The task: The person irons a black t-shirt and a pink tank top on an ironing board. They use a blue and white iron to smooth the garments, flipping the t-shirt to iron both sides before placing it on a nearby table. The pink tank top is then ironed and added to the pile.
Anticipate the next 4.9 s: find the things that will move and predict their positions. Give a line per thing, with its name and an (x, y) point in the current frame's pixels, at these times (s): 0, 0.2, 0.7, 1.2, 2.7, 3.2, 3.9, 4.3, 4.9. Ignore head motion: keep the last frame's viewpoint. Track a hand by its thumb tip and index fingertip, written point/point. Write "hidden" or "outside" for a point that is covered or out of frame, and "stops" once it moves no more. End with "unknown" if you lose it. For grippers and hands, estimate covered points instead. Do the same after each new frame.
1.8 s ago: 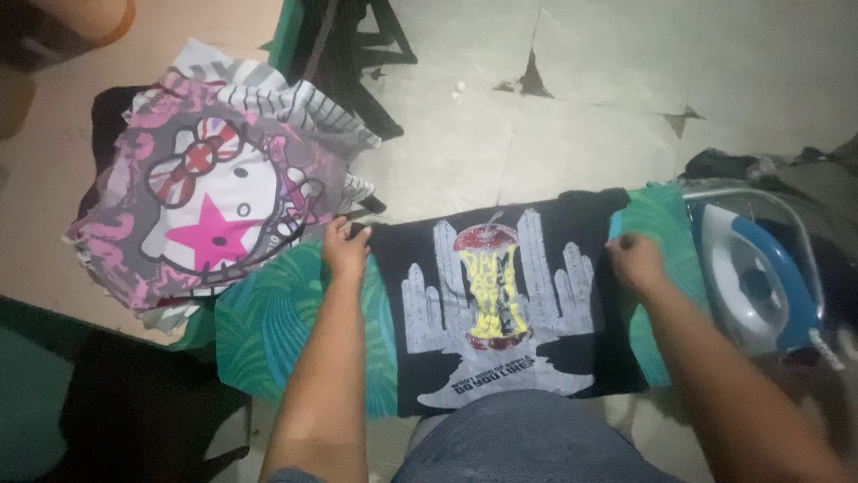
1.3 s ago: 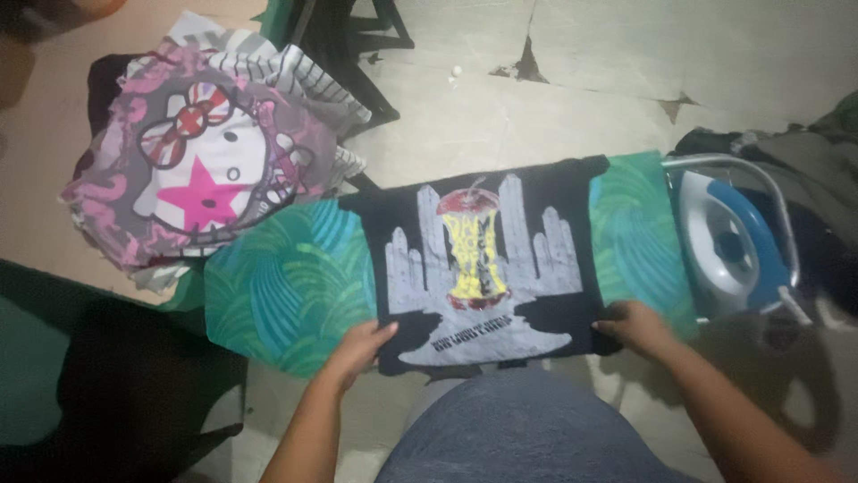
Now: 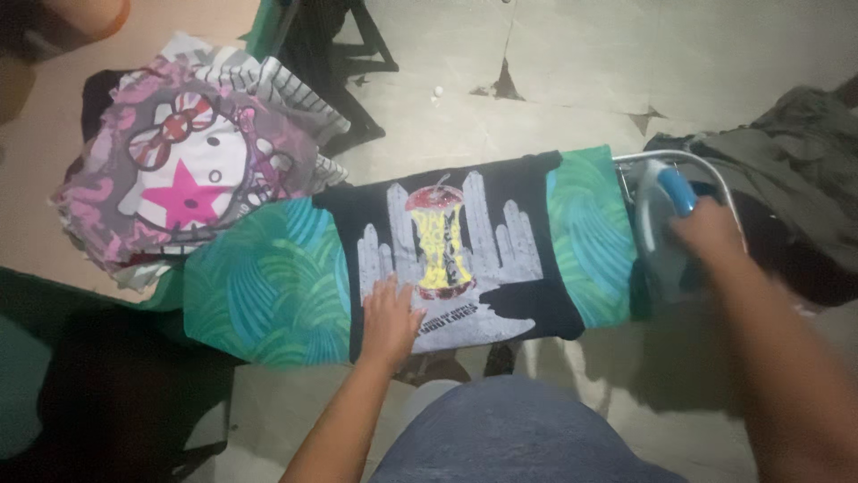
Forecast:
blue and white iron: (673, 228) (628, 228) (536, 232) (527, 233) (401, 274) (379, 258) (493, 295) (514, 292) (521, 238)
left hand: (422, 311)/(409, 282) (399, 304)/(383, 276) (388, 298)/(359, 267) (391, 298)/(363, 268) (380, 309)/(355, 279) (357, 326)/(346, 296) (357, 314)/(333, 291) (402, 311)/(372, 277) (399, 313)/(369, 283)
right hand: (673, 225)/(693, 214) (630, 231)/(652, 214) (538, 221)/(563, 217) (531, 227)/(551, 226) (409, 277)/(417, 260) (379, 258)/(387, 238) (496, 292)/(508, 272) (520, 293)/(531, 276) (520, 234)/(537, 220)

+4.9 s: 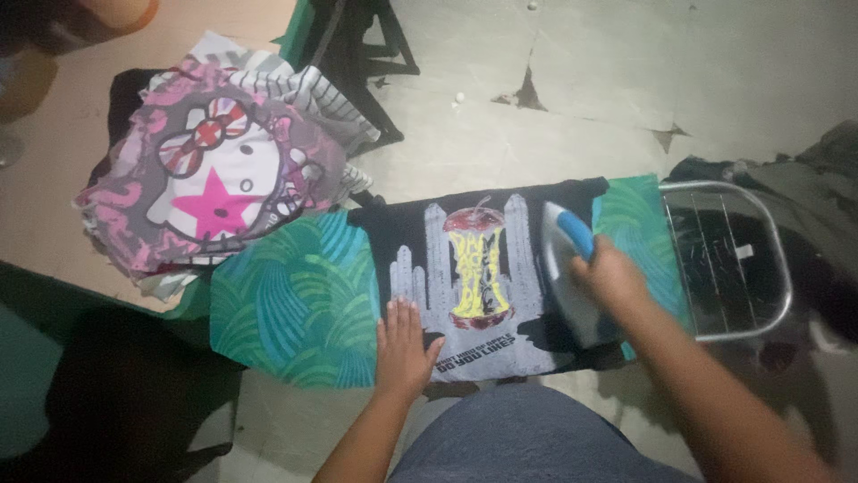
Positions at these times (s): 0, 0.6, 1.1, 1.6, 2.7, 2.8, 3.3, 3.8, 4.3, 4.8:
black t-shirt with apple core print: (485, 282) (485, 282) (485, 282) (491, 280) (487, 277) (490, 276) (527, 203) (499, 278) (504, 283) (504, 283)
blue and white iron: (576, 268) (722, 266) (724, 265) (724, 265) (724, 265) (724, 265) (724, 265) (724, 265) (724, 265) (713, 249)
left hand: (442, 338)/(410, 303) (430, 319)/(409, 295) (393, 274)/(378, 264) (375, 214)/(371, 214) (386, 329)/(384, 336) (381, 328)/(376, 328) (308, 203)/(326, 200) (381, 340)/(377, 338) (408, 339)/(396, 310) (470, 329)/(452, 294)
right hand: (573, 263)/(590, 249) (724, 252)/(750, 239) (663, 247)/(676, 237) (592, 207)/(598, 214) (601, 329)/(606, 327) (605, 323)/(611, 318) (722, 185)/(703, 178) (635, 317)/(642, 315) (638, 315)/(659, 301) (720, 253)/(744, 239)

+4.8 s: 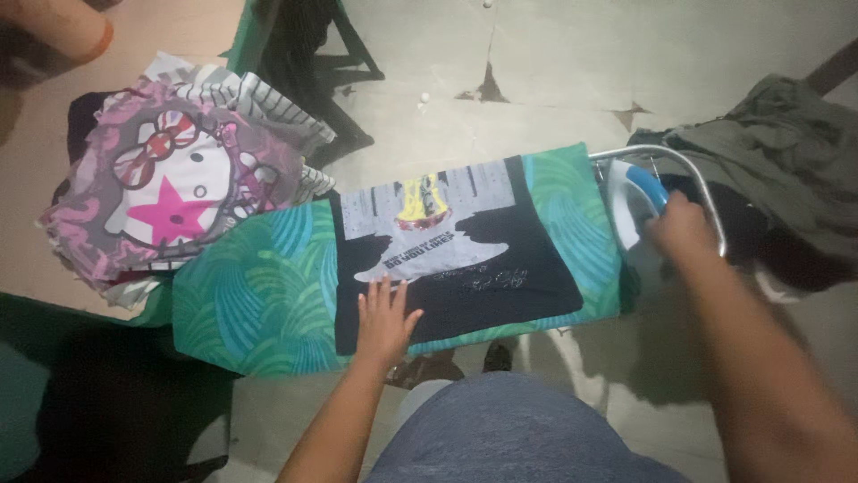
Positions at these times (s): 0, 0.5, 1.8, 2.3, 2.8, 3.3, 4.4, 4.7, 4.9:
blue and white iron: (646, 217) (521, 263) (475, 305) (455, 331) (419, 291) (388, 326) (502, 264) (568, 244) (644, 219)
left hand: (420, 313)/(401, 281) (402, 313)/(377, 284) (376, 333)/(347, 300) (372, 331)/(348, 301) (362, 360)/(336, 332) (317, 351)/(296, 333) (396, 315)/(378, 283) stops
right hand: (651, 220)/(673, 205) (530, 263)/(546, 242) (491, 320)/(479, 284) (472, 346)/(451, 315) (424, 295)/(426, 266) (398, 338)/(397, 313) (513, 271)/(531, 240) (575, 246)/(596, 224) (643, 226)/(670, 197)

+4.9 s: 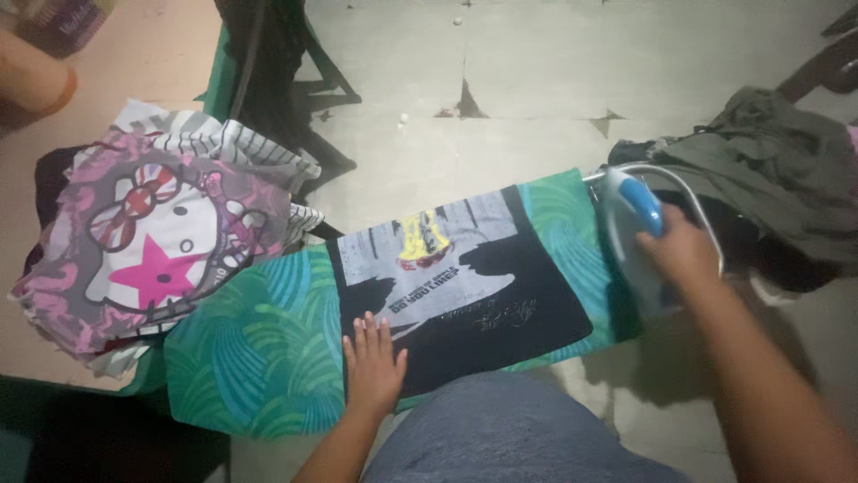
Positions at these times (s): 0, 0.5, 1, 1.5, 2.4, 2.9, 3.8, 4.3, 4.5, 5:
black t-shirt with apple core print: (450, 293) (450, 293) (452, 299) (468, 395) outside (466, 385) (434, 324) (425, 307) stops
blue and white iron: (642, 235) (655, 246) (647, 252) (647, 252) (647, 252) (647, 252) (647, 252) (647, 252) (647, 252) (635, 244)
left hand: (404, 352)/(382, 319) (388, 355)/(376, 334) (367, 377)/(350, 374) (251, 478)/(271, 445) outside (278, 346)/(293, 338) (298, 284)/(305, 286) (282, 279)/(291, 275) (323, 269)/(313, 262) (404, 325)/(392, 301)
right hand: (640, 240)/(662, 209) (651, 242)/(684, 206) (561, 294)/(569, 288) (679, 307)/(662, 284) (773, 438)/(742, 400) (605, 277)/(590, 265) (530, 210)/(525, 211) (518, 217)/(531, 208) (521, 222)/(525, 209) (628, 236)/(658, 225)

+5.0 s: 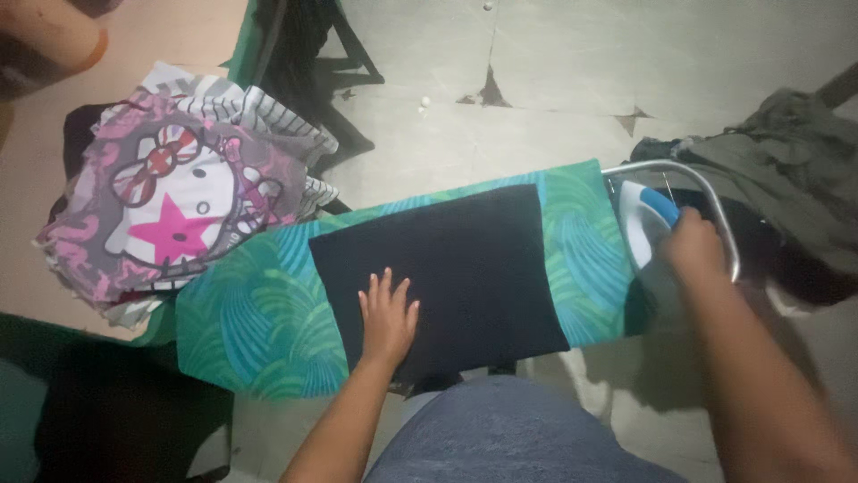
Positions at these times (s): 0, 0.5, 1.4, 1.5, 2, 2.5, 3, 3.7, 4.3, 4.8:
blue and white iron: (657, 239) (525, 314) (505, 270) (529, 256) (474, 279) (439, 304) (439, 343) (413, 365) (408, 303) (409, 297)
left hand: (414, 304)/(404, 280) (408, 326)/(385, 299) (403, 329)/(379, 299) (402, 329)/(379, 299) (403, 330)/(380, 301) (406, 329)/(384, 300) (350, 330)/(339, 303) (347, 335)/(341, 308) (347, 337)/(340, 310) (348, 333)/(334, 307)
right hand: (650, 231)/(683, 222) (520, 309)/(533, 283) (504, 264)/(525, 245) (524, 244)/(542, 231) (471, 270)/(486, 247) (440, 300)/(443, 268) (440, 355)/(425, 321) (417, 378)/(399, 347) (408, 292)/(418, 263) (410, 295)/(418, 266)

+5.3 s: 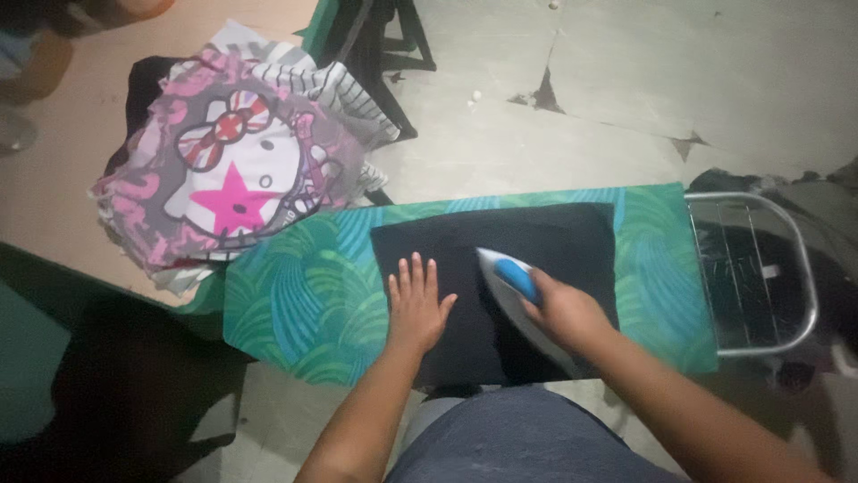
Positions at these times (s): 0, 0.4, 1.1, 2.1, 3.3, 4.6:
blue and white iron: (528, 306) (523, 297) (527, 263) (596, 314) (607, 270) (520, 310)
right hand: (526, 302)/(533, 271) (522, 290)/(536, 257) (525, 254)/(542, 225) (603, 316)/(618, 296) (605, 251)/(626, 242) (518, 311)/(523, 283)

